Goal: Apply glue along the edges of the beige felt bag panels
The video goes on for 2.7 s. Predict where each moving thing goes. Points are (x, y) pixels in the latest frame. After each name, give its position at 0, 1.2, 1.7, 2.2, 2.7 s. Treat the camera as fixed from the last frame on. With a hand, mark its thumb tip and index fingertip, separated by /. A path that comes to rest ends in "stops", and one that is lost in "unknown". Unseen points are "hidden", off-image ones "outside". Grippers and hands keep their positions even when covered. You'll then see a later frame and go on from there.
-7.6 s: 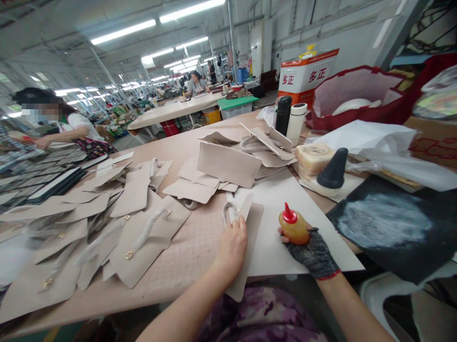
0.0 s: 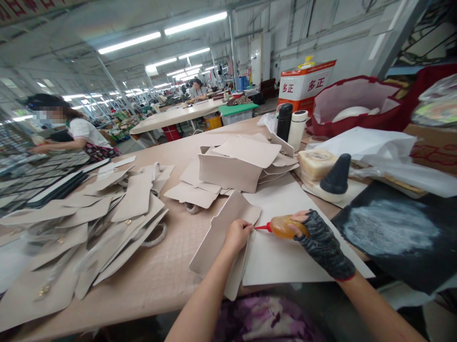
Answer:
amber glue bottle with red nozzle: (287, 227) (284, 267) (284, 277) (313, 231) (304, 236)
left hand: (251, 227)/(254, 227) (252, 227)/(254, 227) (252, 227)/(254, 228) (252, 239)/(258, 240) (249, 257)/(257, 247)
right hand: (294, 227)/(291, 221) (294, 264)/(293, 258) (294, 265)/(294, 262) (311, 233)/(301, 224) (313, 231)/(297, 228)

